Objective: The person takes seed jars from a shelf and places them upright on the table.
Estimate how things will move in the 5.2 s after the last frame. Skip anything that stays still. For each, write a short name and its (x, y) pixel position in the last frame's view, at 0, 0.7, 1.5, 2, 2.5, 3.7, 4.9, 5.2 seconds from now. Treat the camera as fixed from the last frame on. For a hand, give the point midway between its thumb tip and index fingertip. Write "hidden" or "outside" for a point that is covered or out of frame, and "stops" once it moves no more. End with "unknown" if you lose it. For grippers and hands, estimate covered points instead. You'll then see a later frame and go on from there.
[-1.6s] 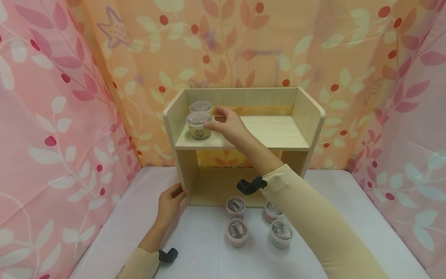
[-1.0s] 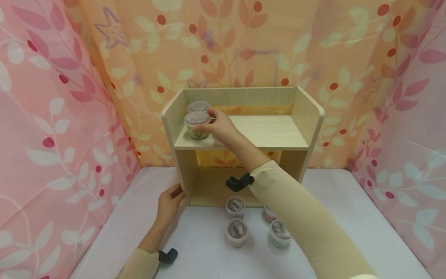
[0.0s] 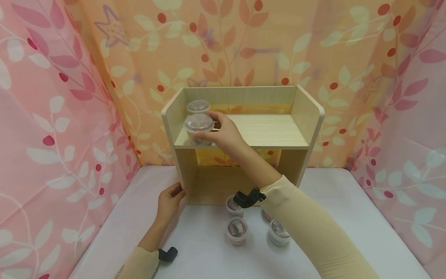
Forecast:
clear plastic seed jar with yellow label: (199, 129) (202, 157) (204, 186) (202, 199) (199, 205) stops
right hand: (199, 122) (204, 152) (204, 183) (202, 196) (200, 205) (200, 186) (205, 105) (200, 107)

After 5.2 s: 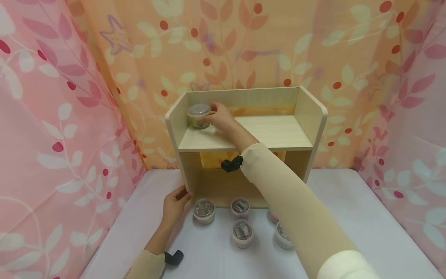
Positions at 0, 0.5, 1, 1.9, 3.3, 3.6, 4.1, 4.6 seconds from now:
clear plastic seed jar with yellow label: (199, 116) (197, 117) (198, 118) (207, 140) (206, 217) (204, 223) (203, 229) (203, 234)
right hand: (203, 111) (197, 112) (199, 110) (208, 136) (205, 216) (204, 222) (202, 228) (203, 235)

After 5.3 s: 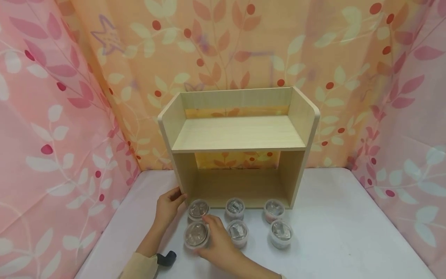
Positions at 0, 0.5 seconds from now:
right hand: (197, 234) (220, 219)

